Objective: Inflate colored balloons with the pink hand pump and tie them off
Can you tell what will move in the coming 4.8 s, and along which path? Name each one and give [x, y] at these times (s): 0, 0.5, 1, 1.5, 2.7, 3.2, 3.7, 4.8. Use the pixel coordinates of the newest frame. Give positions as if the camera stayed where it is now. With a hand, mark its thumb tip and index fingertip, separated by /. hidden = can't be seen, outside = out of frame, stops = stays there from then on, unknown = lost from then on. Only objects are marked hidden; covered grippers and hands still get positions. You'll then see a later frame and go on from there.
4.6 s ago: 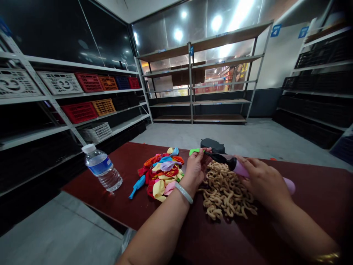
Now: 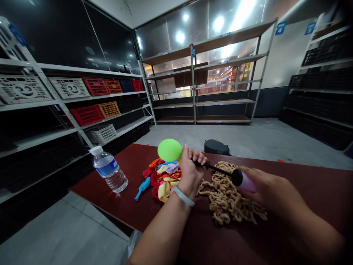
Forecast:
green balloon: [170, 150] [182, 155] [161, 150] [184, 156] [179, 152] [171, 155] [177, 152] [164, 148]
pink hand pump: hidden [253, 186] [256, 182] [251, 188] [249, 187] [272, 183] [258, 189] [262, 186]
left hand: [189, 144]/[192, 158] [200, 150]/[205, 165] [179, 141]/[186, 156] [203, 152]/[210, 167] [199, 149]/[204, 163] [193, 149]/[197, 161] [200, 148]/[206, 164] [191, 144]/[195, 158]

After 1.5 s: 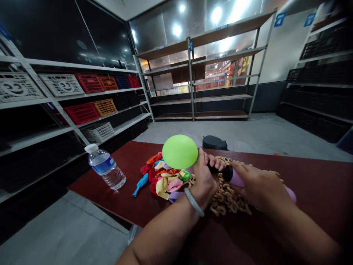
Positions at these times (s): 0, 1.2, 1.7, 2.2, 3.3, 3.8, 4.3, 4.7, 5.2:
green balloon: [180, 152] [175, 148] [167, 151] [173, 148] [160, 144] [176, 149] [158, 143] [167, 148] [167, 147]
pink hand pump: [247, 181] [244, 181] [267, 175] [252, 182] [257, 179] [259, 183] [254, 178] [258, 181] [251, 181]
left hand: [199, 147]/[206, 162] [195, 144]/[201, 158] [190, 145]/[193, 157] [197, 144]/[202, 159] [187, 140]/[191, 154] [203, 147]/[208, 161] [187, 139]/[192, 153] [193, 144]/[198, 157] [194, 144]/[201, 158]
right hand: [236, 179]/[232, 164] [233, 179]/[228, 161] [246, 173]/[247, 161] [231, 179]/[233, 164] [235, 177]/[238, 162] [235, 177]/[238, 165] [235, 177]/[237, 161] [237, 176]/[240, 164] [231, 178]/[232, 162]

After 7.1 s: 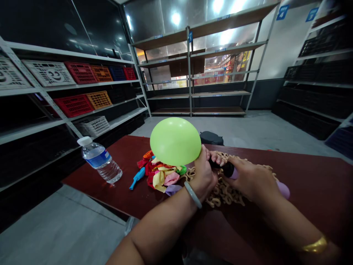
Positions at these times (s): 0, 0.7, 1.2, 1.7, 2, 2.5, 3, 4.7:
green balloon: [175, 141] [168, 142] [158, 139] [168, 138] [173, 141] [156, 138] [170, 142] [255, 129]
pink hand pump: [245, 177] [254, 176] [246, 173] [250, 174] [246, 176] [259, 174] [247, 178] [350, 201]
left hand: [203, 143]/[209, 157] [198, 142]/[201, 154] [189, 137]/[193, 150] [198, 140]/[202, 154] [204, 142]/[208, 157] [187, 136]/[191, 149] [202, 144]/[208, 158] [240, 167]/[235, 172]
right hand: [226, 173]/[228, 159] [232, 170]/[236, 158] [228, 171]/[230, 157] [230, 170]/[234, 158] [227, 172]/[229, 159] [236, 170]/[240, 156] [224, 174]/[221, 158] [234, 162]/[231, 147]

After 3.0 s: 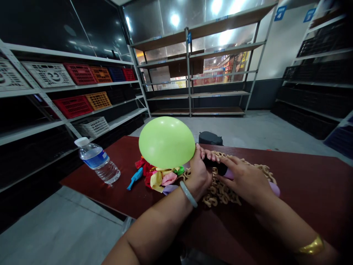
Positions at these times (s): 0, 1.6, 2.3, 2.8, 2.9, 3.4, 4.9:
green balloon: [167, 142] [250, 129] [269, 122] [244, 127] [216, 123] [206, 118] [230, 134]
pink hand pump: [239, 177] [307, 188] stops
tan rope: [223, 189] [223, 189] [223, 189] [223, 189] [231, 179] [233, 179] [223, 185]
left hand: [199, 144]/[204, 157] [235, 166]/[230, 172] [244, 169]/[244, 175] [206, 144]/[204, 148] [201, 141]/[200, 145] [203, 142]/[204, 145] [223, 154]/[222, 159]
right hand: [220, 173]/[218, 158] [230, 162]/[227, 147] [241, 156]/[236, 144] [260, 150]/[258, 151] [252, 153]/[252, 155] [256, 147]/[250, 148] [229, 161]/[223, 156]

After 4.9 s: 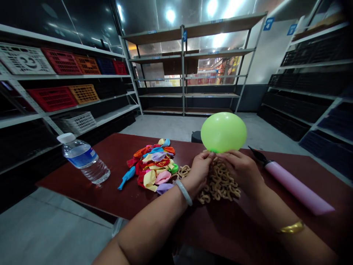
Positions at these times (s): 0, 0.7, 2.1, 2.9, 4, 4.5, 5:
green balloon: [223, 133] [202, 129] [208, 125] [210, 119] [207, 120] [211, 122] [214, 115]
tan rope: [220, 181] [208, 180] [215, 180] [217, 180] stops
left hand: [217, 152]/[216, 157] [205, 146]/[203, 151] [211, 148]/[215, 154] [216, 150]/[219, 154] [215, 151]/[221, 154] [214, 149]/[219, 151] [213, 150]/[218, 152]
right hand: [222, 159]/[217, 154] [207, 148]/[211, 156] [213, 155]/[212, 154] [219, 150]/[220, 151] [216, 152]/[217, 149] stops

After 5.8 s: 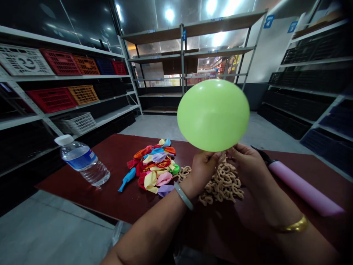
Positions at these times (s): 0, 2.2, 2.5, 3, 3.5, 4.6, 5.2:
pink hand pump: [297, 184] [297, 184] [295, 181] [289, 175] [284, 169] [237, 163] [235, 163]
light blue balloon: [167, 142] hidden [186, 131] [217, 143] [193, 144] [189, 144] [184, 144]
left hand: [221, 154]/[225, 158] [186, 140]/[192, 139] [192, 138]/[184, 135] [219, 150]/[222, 162] [192, 140]/[196, 141] [198, 140]/[202, 144] [195, 139]/[200, 139]

